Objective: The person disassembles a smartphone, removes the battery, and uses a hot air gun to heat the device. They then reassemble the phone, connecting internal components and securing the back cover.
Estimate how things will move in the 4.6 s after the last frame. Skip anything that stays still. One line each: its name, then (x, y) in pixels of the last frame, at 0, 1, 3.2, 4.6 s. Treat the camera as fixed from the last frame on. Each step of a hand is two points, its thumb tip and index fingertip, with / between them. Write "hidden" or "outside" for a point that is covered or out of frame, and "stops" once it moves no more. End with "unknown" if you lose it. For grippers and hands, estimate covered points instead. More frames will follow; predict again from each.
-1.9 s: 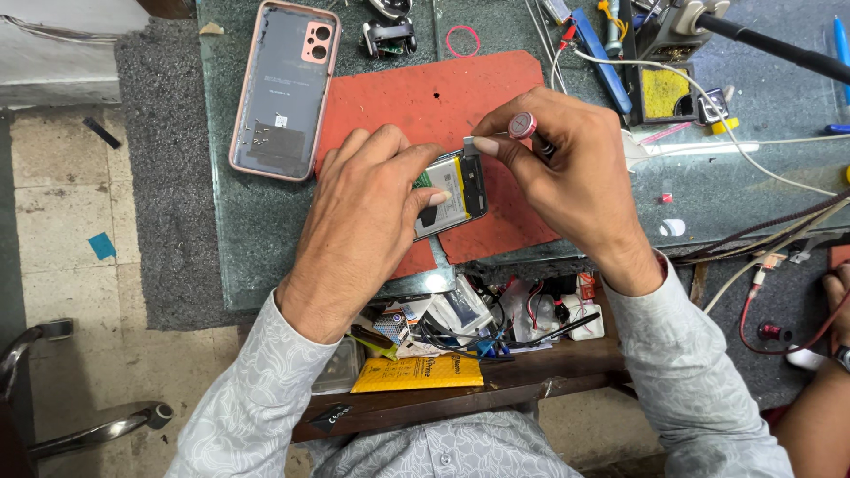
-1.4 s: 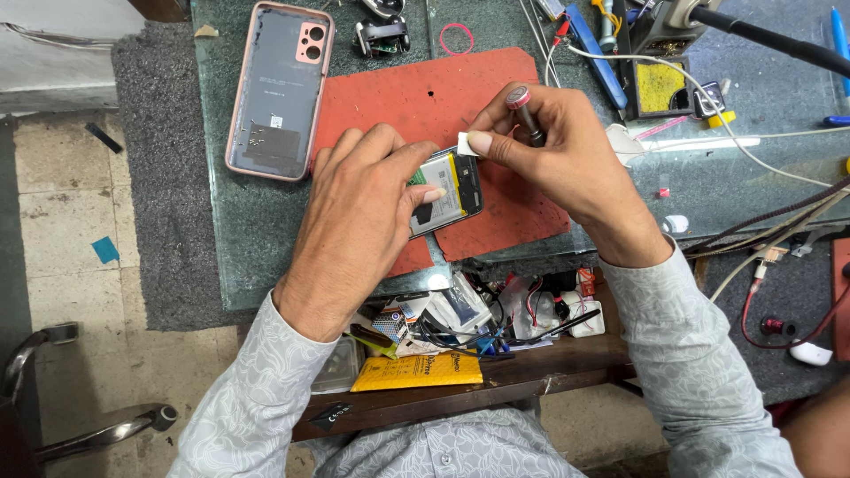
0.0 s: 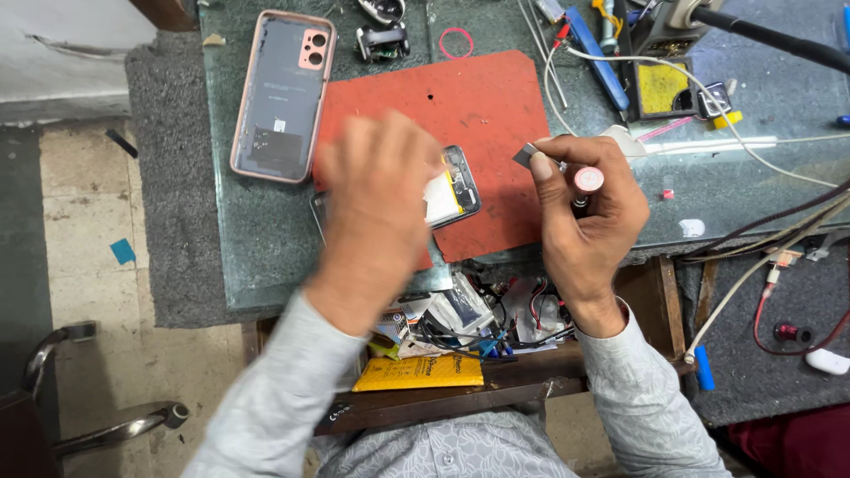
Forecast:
blue smartphone without back cover: (438, 197) (410, 201) (388, 158) (340, 127)
silver precision screwdriver with red cap: (584, 187) (577, 148) (545, 140) (545, 140)
small white sticker label: (526, 155) (525, 129) hidden (524, 105)
left hand: (432, 169)/(436, 160) (394, 224)/(364, 167) (384, 146)/(380, 120) (252, 92)/(335, 62)
right hand: (539, 157)/(545, 152) (534, 123)/(545, 123) outside (482, 195)/(490, 181)

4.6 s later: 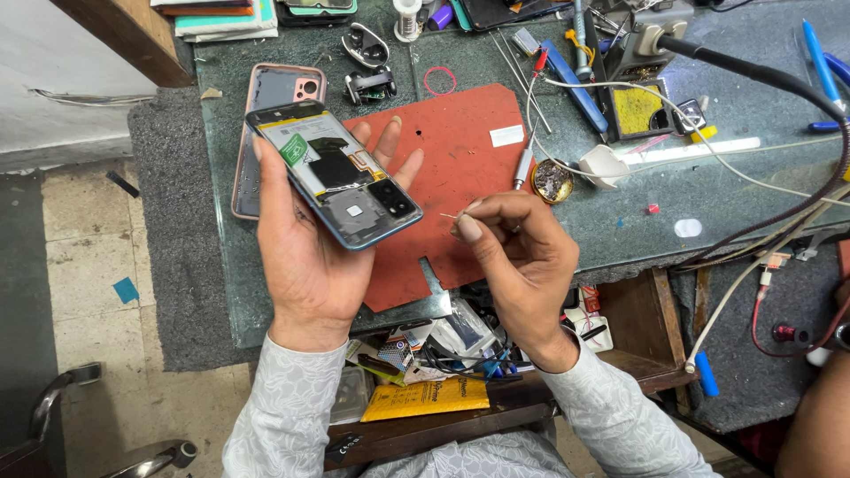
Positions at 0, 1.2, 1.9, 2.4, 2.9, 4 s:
blue smartphone without back cover: (333, 174) (354, 176) (345, 182) (343, 180) (363, 170) (380, 176)
thin SIM ejector pin: (450, 216) (427, 255) hidden hidden hidden hidden
left hand: (251, 149)/(327, 115) (399, 168)/(342, 111) (396, 169)/(317, 119) (387, 183)/(316, 136) (369, 170)/(324, 125) (389, 174)/(330, 125)
right hand: (471, 227)/(477, 214) (439, 252)/(448, 238) (498, 190)/(524, 179) unknown

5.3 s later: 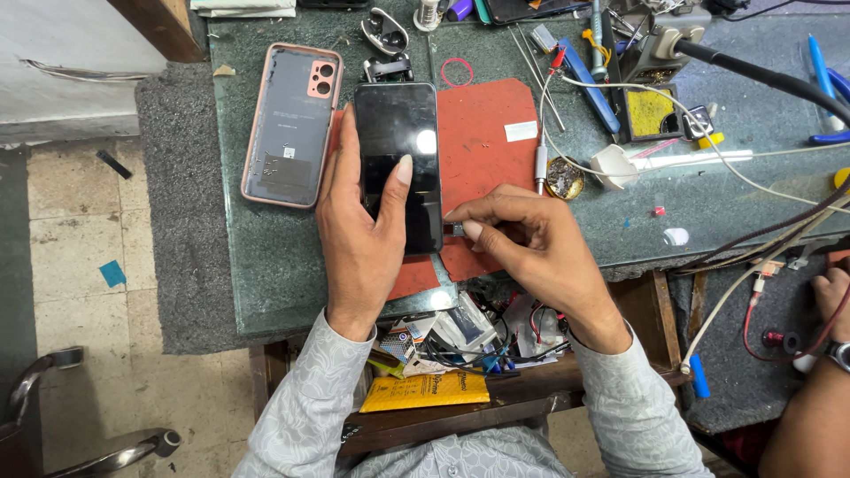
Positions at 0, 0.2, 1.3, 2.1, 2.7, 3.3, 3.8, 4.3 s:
blue smartphone without back cover: (398, 169) (396, 170) (279, 160) (422, 149) (423, 156) (426, 157) (430, 164) (435, 166)
black SIM card tray: (454, 230) (460, 226) (295, 118) stops
left hand: (407, 165)/(346, 108) (404, 162)/(342, 106) (246, 181)/(201, 138) (462, 165)/(348, 69) (462, 169)/(364, 71) (473, 178)/(374, 74) (484, 189)/(385, 84) (488, 192)/(392, 84)
right hand: (468, 233)/(453, 222) (479, 227)/(462, 216) (362, 94)/(364, 89) (475, 249)/(475, 199) (492, 250)/(483, 223) (495, 258)/(485, 227) (496, 254)/(491, 233) (491, 249)/(493, 232)

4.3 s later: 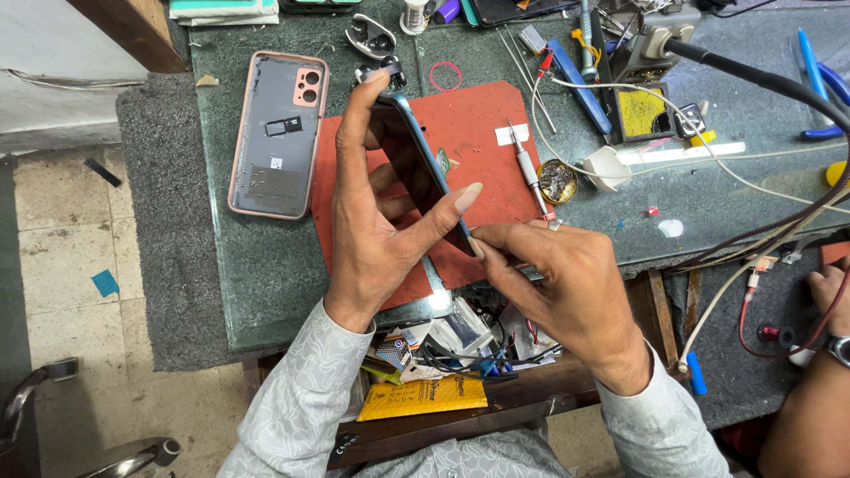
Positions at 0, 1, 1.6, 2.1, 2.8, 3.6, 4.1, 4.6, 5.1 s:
blue smartphone without back cover: (421, 173) (424, 185) (440, 191) (470, 214) (517, 232) (482, 163) (432, 160) (430, 180) (432, 186)
left hand: (475, 199)/(375, 91) (454, 206)/(402, 128) (461, 238)/(421, 151) (503, 245)/(481, 185) (528, 260)/(530, 163) (451, 205)/(366, 94) (438, 191)/(366, 79) (480, 210)/(410, 112) (456, 195)/(415, 127)
right hand: (481, 256)/(482, 238) (464, 237)/(479, 232) (463, 213)/(471, 161) (529, 225)/(523, 201) (568, 246)/(542, 190) (601, 186)/(591, 174) (520, 232)/(519, 209) (488, 262)/(491, 247) (478, 237)/(484, 221)

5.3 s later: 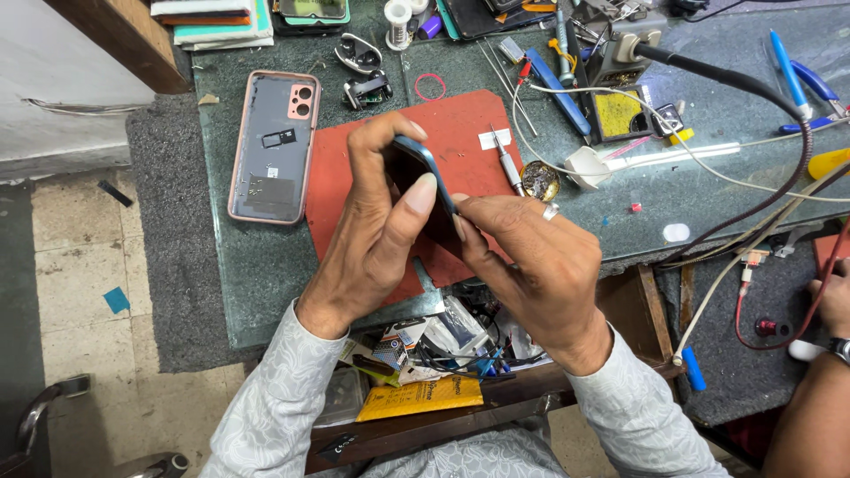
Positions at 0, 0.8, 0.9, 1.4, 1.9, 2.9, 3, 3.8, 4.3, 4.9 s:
blue smartphone without back cover: (424, 190) (440, 201) (447, 201) (475, 218) (480, 225) (387, 179) (389, 180) (388, 182) (387, 182) (385, 176)
left hand: (424, 193)/(408, 141) (480, 240)/(447, 150) (483, 244)/(448, 151) (507, 258)/(493, 180) (505, 266)/(466, 156) (418, 192)/(335, 116) (420, 196)/(339, 121) (418, 199)/(325, 112) (412, 192)/(330, 112) (392, 190)/(326, 95)
right hand: (462, 221)/(465, 203) (483, 206)/(476, 162) (493, 215)/(485, 174) (539, 240)/(517, 203) (520, 244)/(502, 205) (462, 240)/(453, 209) (459, 240)/(453, 209) (463, 243)/(447, 204) (465, 238)/(453, 213) (453, 245)/(462, 219)

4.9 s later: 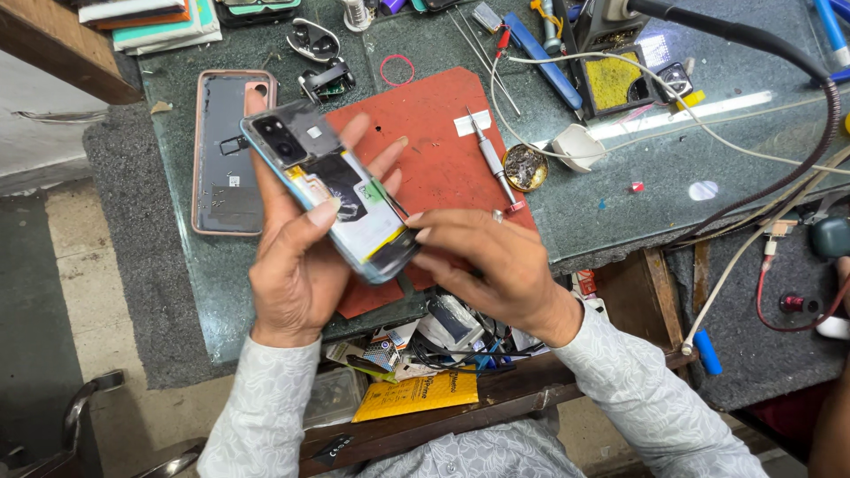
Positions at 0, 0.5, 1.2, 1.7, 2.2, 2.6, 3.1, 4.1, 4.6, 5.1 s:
blue smartphone without back cover: (332, 190) (347, 178) (357, 170) (349, 181) (367, 189) (374, 192) stops
left hand: (333, 212)/(259, 100) (364, 217)/(310, 105) (380, 256)/(323, 128) (368, 213)/(319, 132) (389, 219)/(333, 138) (395, 225)/(341, 147) (397, 225)/(343, 147) (399, 225)/(352, 147) stops
right hand: (421, 258)/(426, 231) (426, 260)/(415, 244) (435, 251)/(408, 236) (430, 261)/(404, 246) (408, 186)/(417, 153) (410, 189)/(418, 167) (414, 182)/(422, 148) (407, 161)/(418, 126) (403, 146)/(418, 133) (406, 143)/(418, 121)

